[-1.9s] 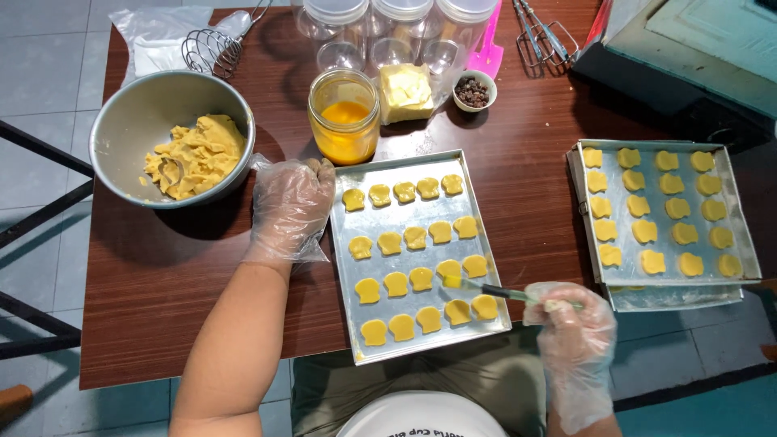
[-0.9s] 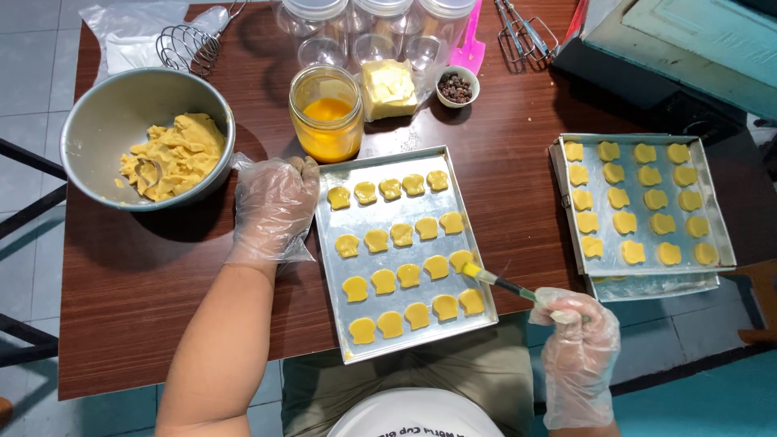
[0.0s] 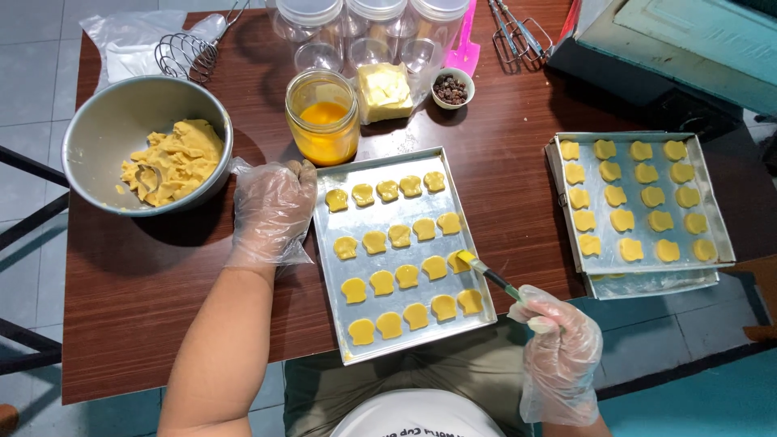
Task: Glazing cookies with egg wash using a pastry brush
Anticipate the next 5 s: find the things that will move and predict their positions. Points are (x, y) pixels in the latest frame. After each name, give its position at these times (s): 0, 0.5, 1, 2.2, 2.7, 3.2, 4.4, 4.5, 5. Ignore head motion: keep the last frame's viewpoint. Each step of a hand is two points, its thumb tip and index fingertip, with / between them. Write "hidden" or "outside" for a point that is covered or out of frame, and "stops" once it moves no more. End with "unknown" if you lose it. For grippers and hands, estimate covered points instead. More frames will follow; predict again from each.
pastry brush with green and black handle: (507, 288) (508, 288) (543, 306) (404, 80) (351, 86) (334, 94) (360, 88) (357, 90) (455, 208)
left hand: (303, 165)/(294, 192) (301, 164)/(293, 195) (302, 164)/(293, 192) (307, 164)/(303, 188) (314, 168)/(308, 182) (314, 172)/(311, 182) (307, 163)/(304, 181) stops
right hand: (546, 323)/(530, 304) (545, 322)/(528, 305) (590, 336)/(587, 328) (453, 56)/(428, 52) (357, 40)/(355, 56) (316, 48)/(330, 71) (372, 50)/(371, 63) (386, 47)/(381, 43) (495, 180)/(478, 201)

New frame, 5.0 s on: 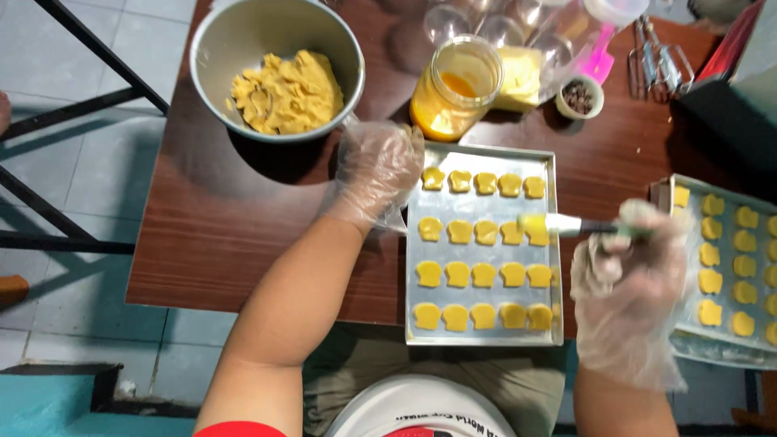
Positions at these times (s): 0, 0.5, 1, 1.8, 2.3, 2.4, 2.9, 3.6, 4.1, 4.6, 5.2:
pastry brush with green and black handle: (595, 227) (508, 333) (480, 338) (484, 338) (484, 344) (484, 343) (489, 347) (482, 338) (502, 340) (535, 336) (529, 339)
right hand: (657, 211)/(630, 228) (550, 339)/(535, 337) (509, 349)/(502, 339) (515, 349)/(505, 343) (516, 350)/(503, 344) (516, 349)/(502, 342) (521, 352)/(509, 347) (513, 345)/(502, 341) (536, 345)/(524, 343) (574, 338)/(560, 341) (568, 342)/(556, 345)

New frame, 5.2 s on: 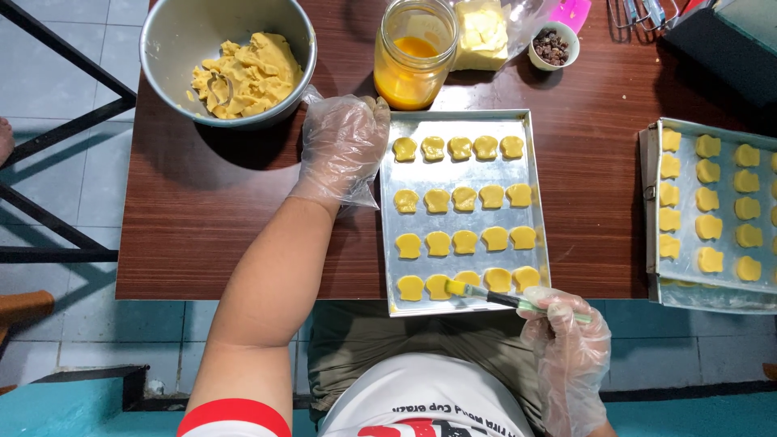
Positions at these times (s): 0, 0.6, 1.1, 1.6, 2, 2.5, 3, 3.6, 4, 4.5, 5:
pastry brush with green and black handle: (516, 302) (521, 304) (529, 298) (537, 295) (526, 298) (535, 302) (538, 302) (530, 300) (570, 292) stops
right hand: (554, 301)/(544, 305) (563, 298)/(547, 307) (565, 300)/(553, 302) (576, 293)/(565, 299) (567, 295)/(556, 300) (579, 297)/(567, 304) (580, 299)/(573, 304) (565, 296)/(565, 299) (615, 294)/(604, 296) stops

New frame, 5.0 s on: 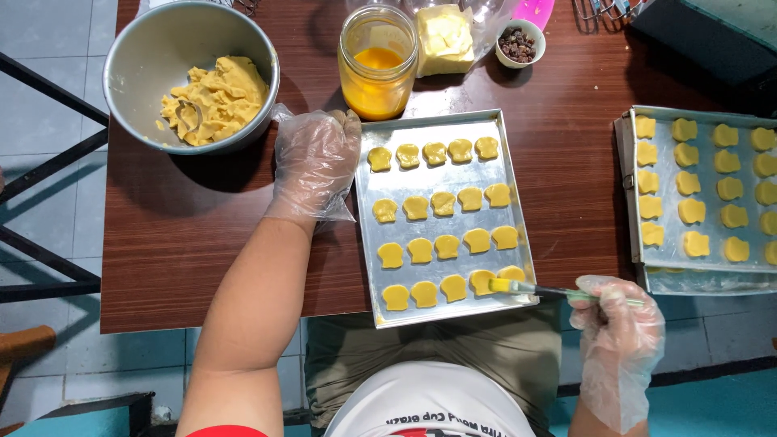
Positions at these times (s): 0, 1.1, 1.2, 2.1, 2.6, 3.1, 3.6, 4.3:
pastry brush with green and black handle: (563, 293) (563, 289) (549, 293) (594, 292) (589, 303) (598, 308) (598, 312) (603, 279)
right hand: (607, 288)/(596, 291) (603, 285)/(594, 289) (591, 287)/(584, 291) (638, 288)/(629, 299) (629, 296)/(625, 306) (638, 300)/(629, 317) (644, 308)/(628, 326) (646, 269)/(649, 281)

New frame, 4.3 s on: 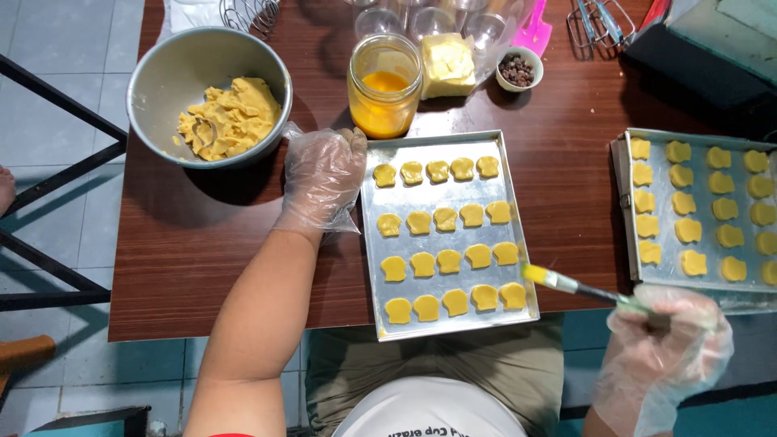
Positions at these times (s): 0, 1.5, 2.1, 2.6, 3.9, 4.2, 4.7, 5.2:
pastry brush with green and black handle: (605, 296) (405, 44) (408, 46) (418, 40) (412, 47) (453, 29) (466, 139) (490, 161)
left hand: (355, 132)/(348, 159) (360, 133)/(353, 161) (356, 132)/(353, 160) (358, 131)/(353, 161) (361, 131)/(352, 162) (361, 131)/(353, 159) (371, 137)/(355, 153) (367, 141)/(349, 162)
right hand: (646, 286)/(649, 298) (408, 1)/(413, 5) outside/(426, 5) outside (430, 9)/(429, 8) outside (504, 109)/(502, 107) (519, 128)/(524, 136)

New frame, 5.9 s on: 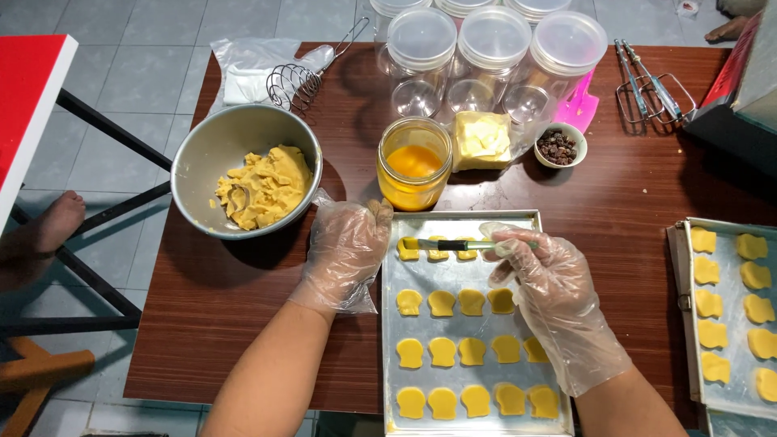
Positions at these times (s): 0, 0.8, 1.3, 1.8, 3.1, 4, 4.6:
pastry brush with green and black handle: (467, 245) (480, 238) (478, 240) (466, 247) (492, 242) (496, 242) (498, 245)
right hand: (503, 241)/(495, 231) (520, 233)/(513, 224) (510, 231)/(503, 224) (501, 235)/(495, 230) (529, 222)/(523, 228) (538, 221)/(534, 230) (539, 221)/(536, 234)

